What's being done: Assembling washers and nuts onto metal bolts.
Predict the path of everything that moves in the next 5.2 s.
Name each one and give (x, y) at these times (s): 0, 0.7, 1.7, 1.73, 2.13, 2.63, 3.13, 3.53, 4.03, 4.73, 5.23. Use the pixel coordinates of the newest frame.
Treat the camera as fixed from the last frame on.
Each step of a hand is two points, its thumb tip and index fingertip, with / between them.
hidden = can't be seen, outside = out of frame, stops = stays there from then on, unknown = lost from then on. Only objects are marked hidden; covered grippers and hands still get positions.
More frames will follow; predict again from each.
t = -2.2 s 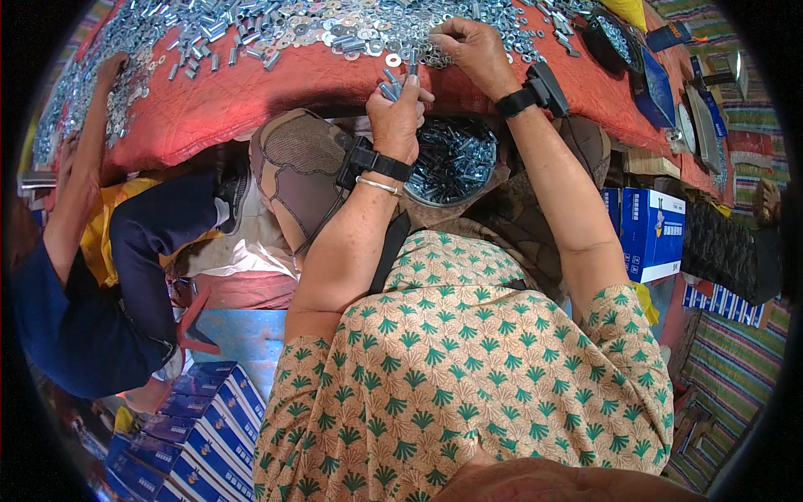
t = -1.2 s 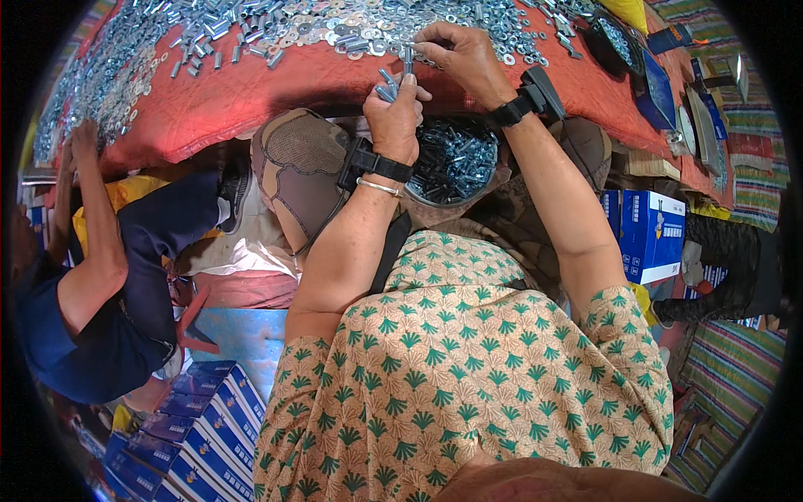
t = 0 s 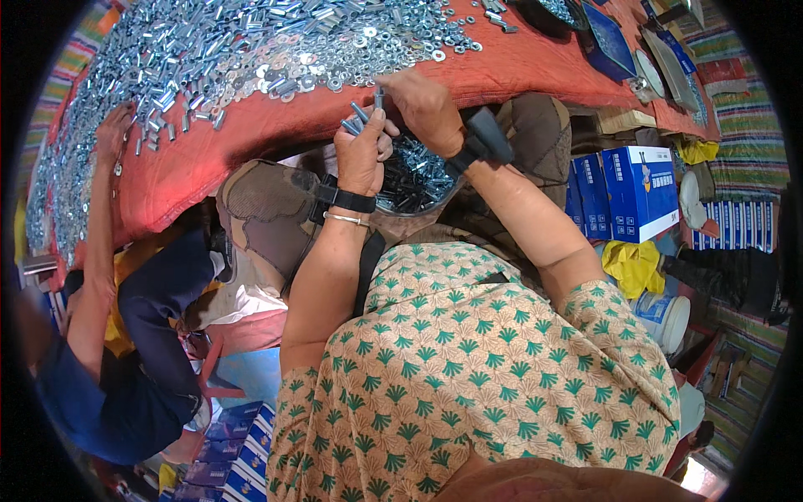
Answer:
bunch of metal bolts: (355, 122) (363, 116) (380, 125) (380, 125) (382, 122) (382, 122) (357, 120) (378, 126) (375, 120) stops
sleeved metal bolt: (378, 99) (388, 95) (410, 112) (410, 112) (412, 111) (411, 111) (383, 96) (409, 115) hidden hidden hidden
flat metal washer: hidden (389, 88) (412, 105) (412, 106) (404, 101) (394, 95) (384, 90) hidden hidden hidden hidden
hex nut: hidden hidden (415, 97) (415, 97) (416, 101) (414, 101) (385, 86) (413, 107) hidden hidden hidden
left hand: (380, 112)/(383, 111) (388, 107)/(392, 104) (408, 123)/(408, 118) (408, 122)/(408, 117) (409, 121)/(411, 117) (409, 121)/(410, 119) (385, 111)/(386, 109) (403, 124)/(402, 120) (401, 120)/(406, 120) (399, 116)/(404, 114) (397, 110)/(399, 117)
right hand: (389, 94)/(383, 79) (430, 51)/(429, 42) (416, 101)/(418, 98) (414, 101)/(416, 99) (421, 93)/(413, 90) (418, 97)/(418, 96) (419, 104)/(435, 62) (442, 78)/(452, 45) (391, 18)/(398, 2) (400, 91)/(396, 88) (437, 53)/(439, 53)

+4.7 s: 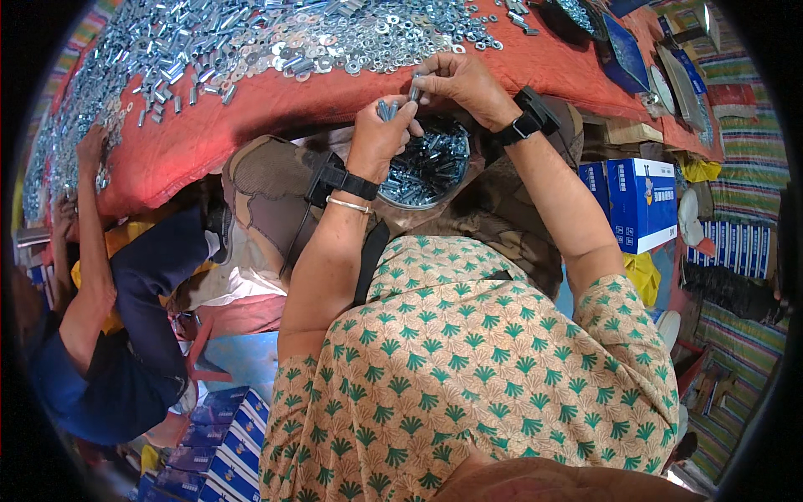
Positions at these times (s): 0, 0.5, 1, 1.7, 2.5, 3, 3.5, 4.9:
bunch of metal bolts: (386, 110) (383, 106) (390, 106) (402, 107) (400, 106) (397, 105) (395, 102) (404, 109)
metal bolt: (414, 92) (414, 84) (421, 86) (434, 90) (432, 91) (425, 92) (425, 83) (433, 96)
metal sleeve: (415, 88) (413, 89) (420, 91) (433, 95) (431, 95) (425, 93) (425, 87) (432, 98)
flat metal washer: hidden (457, 48) (450, 59) (437, 78) (435, 85) (432, 82) (428, 79) (436, 90)
left hand: (415, 105)/(420, 104) (413, 100)/(414, 107) (420, 100)/(419, 106) (431, 105)/(435, 112) (430, 105)/(428, 111) (427, 101)/(426, 105) (426, 99)/(424, 101) (435, 108)/(430, 106)
right hand: (419, 80)/(414, 77) (458, 47)/(459, 47) (452, 50)/(463, 43) (446, 82)/(445, 74) (441, 76)/(443, 76) (437, 82)/(438, 72) (449, 33)/(455, 28) (440, 80)/(440, 81)

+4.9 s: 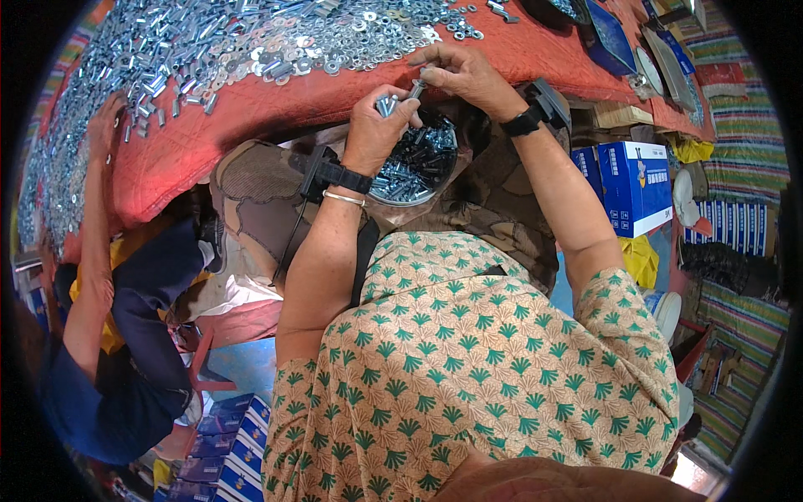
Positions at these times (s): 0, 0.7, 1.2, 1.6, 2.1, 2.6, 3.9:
bunch of metal bolts: (386, 105) (387, 107) (368, 102) (356, 103) (370, 106) (349, 104) (382, 105)
metal bolt: (415, 90) (416, 93) (392, 79) (381, 77) (391, 83) hidden hidden
metal sleeve: (414, 93) (415, 95) (391, 85) (381, 82) (390, 87) hidden hidden
flat metal washer: (418, 84) (403, 80) (393, 77) hidden hidden hidden hidden
hex nut: (422, 74) (421, 82) (395, 69) (380, 68) (395, 74) hidden hidden
left hand: (418, 103)/(413, 101) (419, 105)/(415, 104) (399, 96)/(398, 97) (384, 91)/(382, 93) (395, 98)/(394, 97) (339, 77)/(361, 72) (414, 108)/(416, 107)
right hand: (421, 74)/(422, 75) (426, 81)/(426, 76) (413, 86)/(409, 51) (401, 99)/(416, 53) (425, 57)/(436, 24) outside (438, 109)/(426, 94)

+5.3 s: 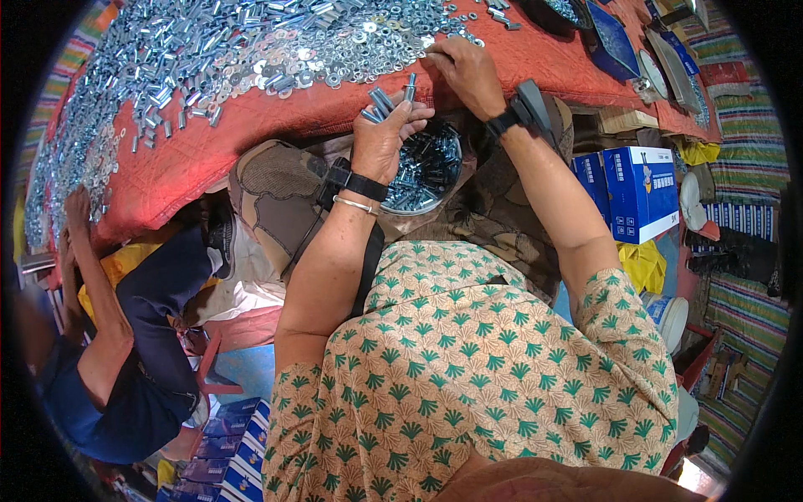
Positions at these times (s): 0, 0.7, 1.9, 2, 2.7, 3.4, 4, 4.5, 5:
bunch of metal bolts: (378, 107) (385, 106) (385, 109) (385, 110) (392, 113) (393, 113) (359, 112) (376, 117) (383, 118)
metal bolt: (410, 88) (416, 89) (417, 91) (417, 93) (425, 102) (427, 105) (387, 90) (407, 98) hidden
metal sleeve: (409, 93) (416, 93) (416, 96) (415, 98) (423, 105) (426, 107) (387, 94) (405, 102) hidden
flat metal washer: (424, 53) (419, 75) (419, 85) (418, 87) hidden hidden (386, 84) hidden hidden
hex nut: hidden hidden (422, 73) (422, 74) (427, 91) (431, 93) (387, 79) (410, 89) hidden
left hand: (409, 103)/(412, 95) (413, 104)/(417, 97) (414, 105)/(415, 94) (415, 107)/(416, 96) (423, 111)/(427, 103) (422, 114)/(427, 105) (392, 103)/(392, 91) (402, 112)/(405, 102) (403, 114)/(406, 110)
right hand: (430, 58)/(433, 51) (425, 74)/(428, 70) (428, 76)/(427, 72) (429, 77)/(428, 73) (428, 87)/(433, 85) (433, 91)/(426, 86) (424, 108)/(426, 61) (432, 98)/(449, 55) (399, 13)/(393, 5)

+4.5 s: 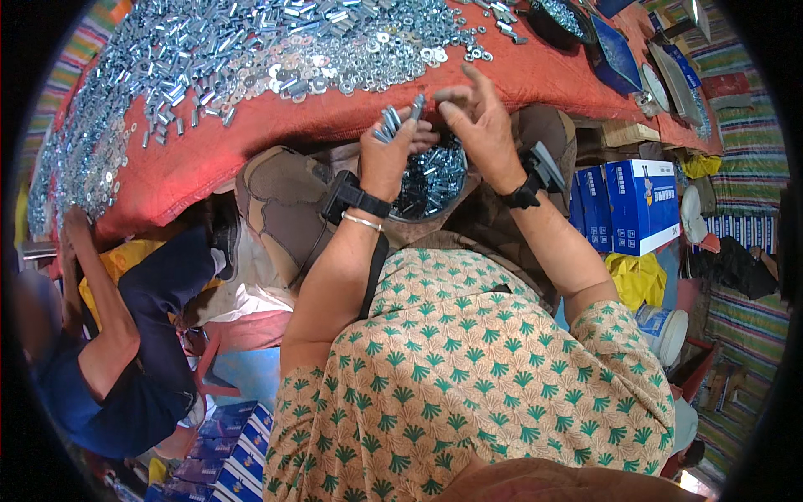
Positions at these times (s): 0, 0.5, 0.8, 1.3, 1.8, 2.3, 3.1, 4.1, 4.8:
metal bolt: hidden hidden (399, 110) (407, 105) (411, 98) (421, 118) (418, 108) (414, 99) (417, 97)
metal sleeve: hidden hidden hidden hidden (423, 79) (443, 100) (417, 112) (412, 103) (416, 100)
left hand: (412, 121)/(415, 111) (413, 123)/(415, 120) (412, 119)/(417, 122) (412, 115)/(420, 113) (414, 114)/(418, 116) (426, 129)/(430, 130) (413, 119)/(421, 127) (407, 107)/(414, 114) (411, 106)/(418, 113)
right hand: (442, 108)/(459, 67) (411, 24)/(406, 16) (380, 3)/outside (396, 37)/(384, 24) (432, 83)/(417, 71) (449, 104)/(444, 102) (439, 75)/(434, 73) (438, 56)/(434, 50) (437, 66)/(439, 65)

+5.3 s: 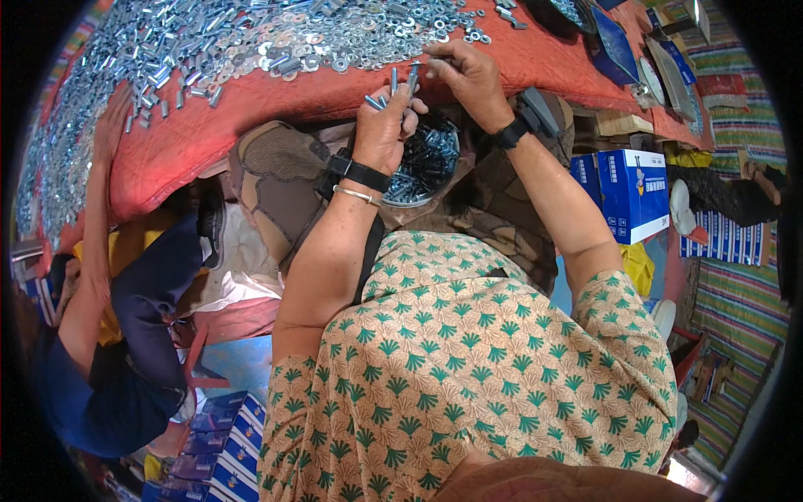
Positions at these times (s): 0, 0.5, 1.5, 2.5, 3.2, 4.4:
bunch of metal bolts: (381, 97) (388, 103) (384, 96) (391, 99) (389, 102) (356, 103)
metal bolt: (413, 78) (419, 86) (414, 74) (425, 81) (422, 87) (380, 79)
metal sleeve: (412, 82) (418, 89) (414, 78) (424, 85) (421, 90) (379, 83)
flat metal washer: (415, 63) (415, 65) (416, 70) (426, 77) (425, 82) hidden
hex nut: hidden hidden hidden (432, 68) (427, 77) (381, 71)
left hand: (406, 85)/(415, 91) (411, 94)/(418, 100) (410, 85)/(413, 93) (417, 91)/(420, 98) (417, 95)/(418, 101) (379, 89)/(380, 94)
right hand: (432, 65)/(430, 55) (428, 74)/(427, 69) (441, 34)/(444, 25) (436, 74)/(425, 63) (429, 77)/(427, 73) (417, 96)/(422, 54)

